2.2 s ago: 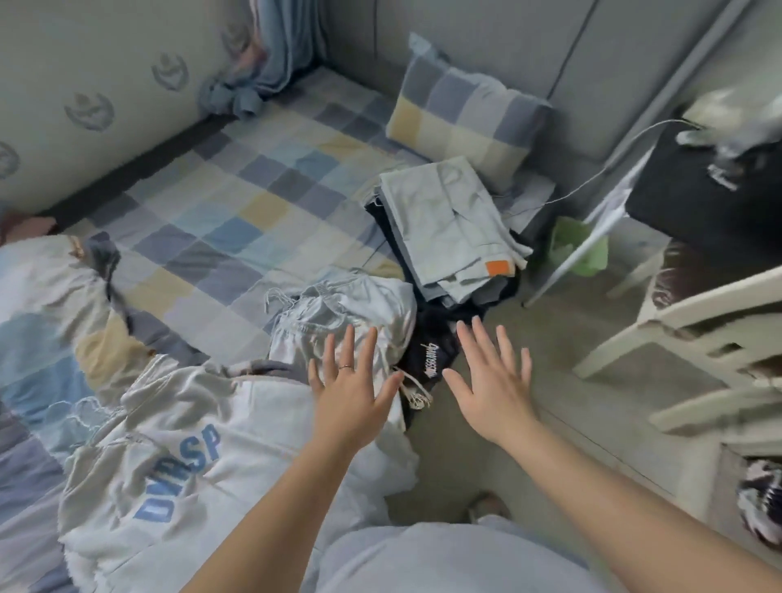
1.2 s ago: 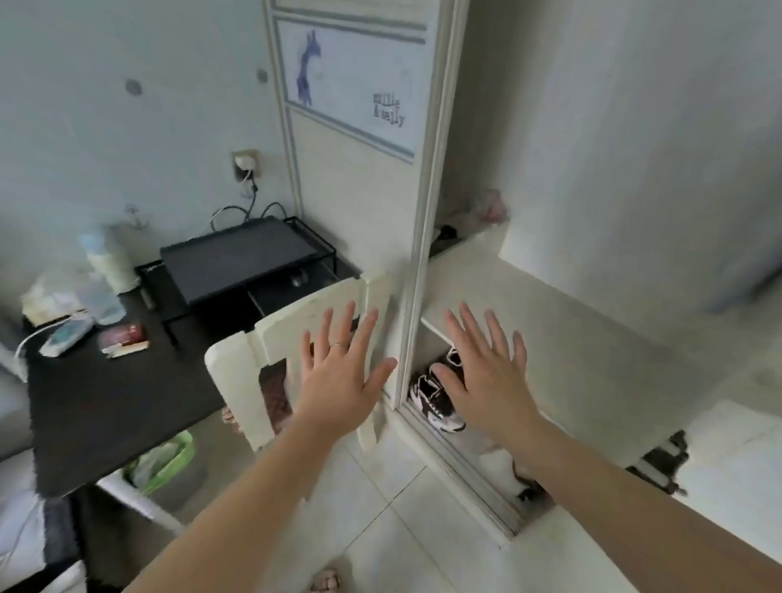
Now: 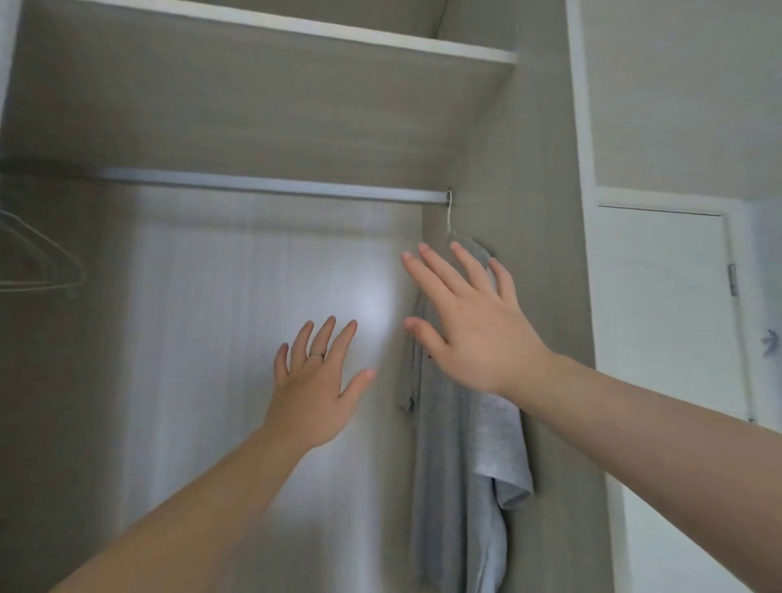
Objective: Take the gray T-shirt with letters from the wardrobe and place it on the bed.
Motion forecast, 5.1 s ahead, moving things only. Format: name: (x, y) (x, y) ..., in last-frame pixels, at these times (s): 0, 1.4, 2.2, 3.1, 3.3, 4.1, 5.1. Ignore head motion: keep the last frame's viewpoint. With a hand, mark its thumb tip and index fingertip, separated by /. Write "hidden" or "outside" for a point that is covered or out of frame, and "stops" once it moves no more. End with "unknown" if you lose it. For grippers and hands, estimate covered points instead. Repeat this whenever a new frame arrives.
gray lettered sweatshirt on hanger: (464, 446) (455, 374) (479, 394) hidden hidden hidden hidden
left hand: (367, 366)/(350, 320) (452, 294)/(445, 288) (445, 271)/(423, 248) unknown
right hand: (409, 316)/(411, 252) (468, 240)/(472, 253) (514, 210)/(524, 230) unknown

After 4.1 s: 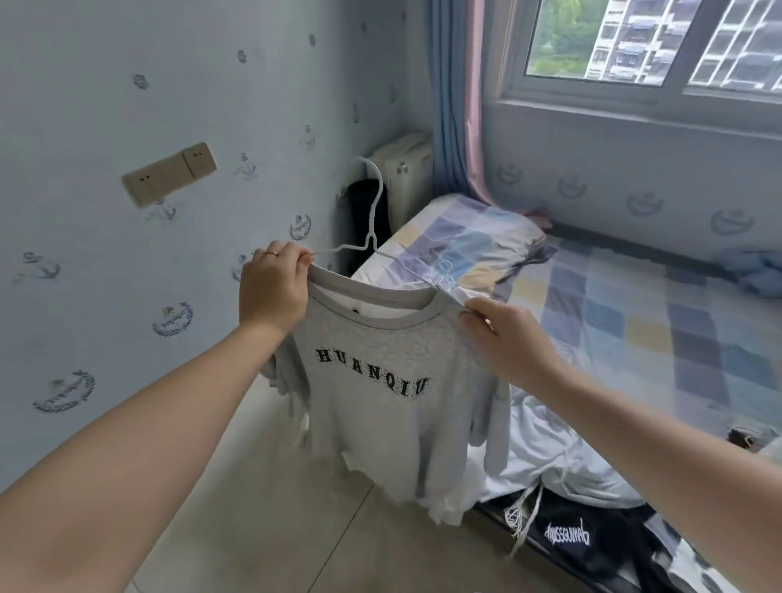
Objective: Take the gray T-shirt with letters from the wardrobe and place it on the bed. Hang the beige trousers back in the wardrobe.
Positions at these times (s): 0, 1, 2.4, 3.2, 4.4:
gray lettered sweatshirt on hanger: (379, 397) (423, 331) (420, 348) stops
left hand: (300, 255)/(301, 260) (409, 243)/(409, 248) (429, 290)/(430, 282) (562, 404)/(580, 381) outside
right hand: (468, 313)/(467, 325) (495, 279)/(490, 279) (453, 304)/(472, 299) (583, 444)/(628, 445) outside

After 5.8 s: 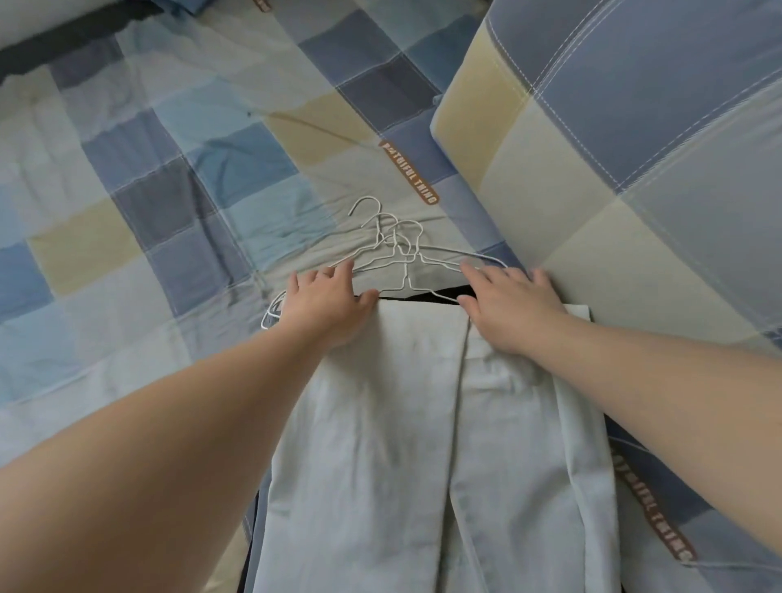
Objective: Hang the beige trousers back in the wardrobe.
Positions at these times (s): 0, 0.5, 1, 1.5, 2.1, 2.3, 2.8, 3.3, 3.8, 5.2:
beige trousers on hanger: (440, 452) (432, 446) outside hidden hidden hidden hidden hidden hidden hidden
left hand: (371, 288)/(349, 260) (330, 247)/(328, 258) (120, 193)/(153, 229) unknown
right hand: (461, 291)/(466, 258) (502, 256)/(499, 255) outside unknown

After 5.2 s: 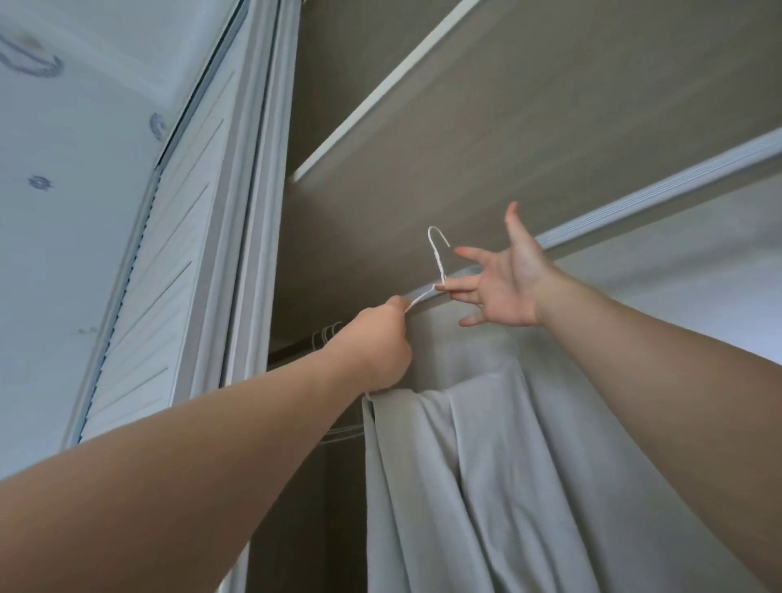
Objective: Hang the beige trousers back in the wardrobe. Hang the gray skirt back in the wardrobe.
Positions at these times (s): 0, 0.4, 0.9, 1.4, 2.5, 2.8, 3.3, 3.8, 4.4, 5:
beige trousers on hanger: (470, 501) (455, 524) (434, 511) (417, 554) stops
left hand: (394, 330)/(409, 317) (405, 376)/(412, 367) (370, 383)/(379, 375) (387, 389)/(377, 355) unknown
right hand: (510, 203)/(453, 251) (503, 266)/(454, 305) (461, 287)/(426, 321) (426, 310)/(411, 327) unknown

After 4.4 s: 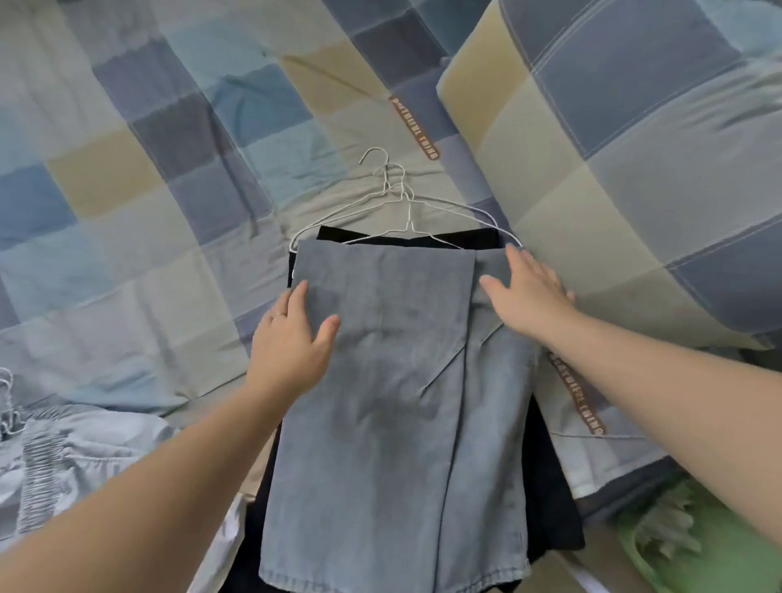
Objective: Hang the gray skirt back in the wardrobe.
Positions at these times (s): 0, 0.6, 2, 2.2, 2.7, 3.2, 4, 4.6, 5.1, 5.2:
gray denim skirt on hanger: (403, 410) (415, 375) hidden hidden hidden hidden hidden hidden hidden hidden
left hand: (331, 315)/(299, 282) (315, 241)/(282, 234) unknown
right hand: (483, 272)/(509, 243) (496, 236)/(498, 232) unknown

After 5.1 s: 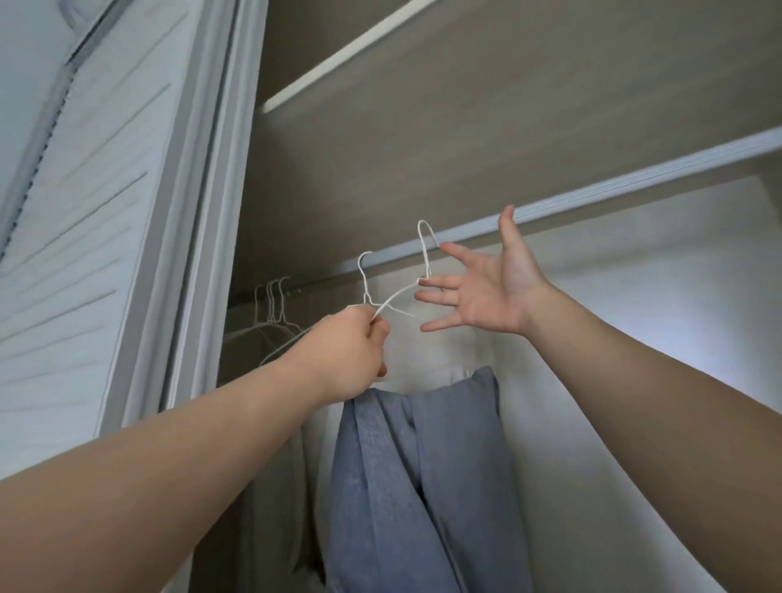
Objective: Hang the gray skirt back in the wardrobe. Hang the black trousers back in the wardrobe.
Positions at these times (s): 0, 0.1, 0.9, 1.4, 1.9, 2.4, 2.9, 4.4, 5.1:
gray denim skirt on hanger: (428, 495) (419, 472) (373, 459) (351, 460) (378, 564) (378, 564) hidden hidden hidden
left hand: (384, 317)/(388, 341) (382, 297)/(382, 322) (345, 326)/(338, 319) (332, 337)/(336, 312) (324, 342)/(315, 301) unknown
right hand: (506, 201)/(435, 244) (495, 194)/(429, 233) (395, 275)/(390, 284) (371, 279)/(369, 299) (365, 311)/(369, 282) unknown

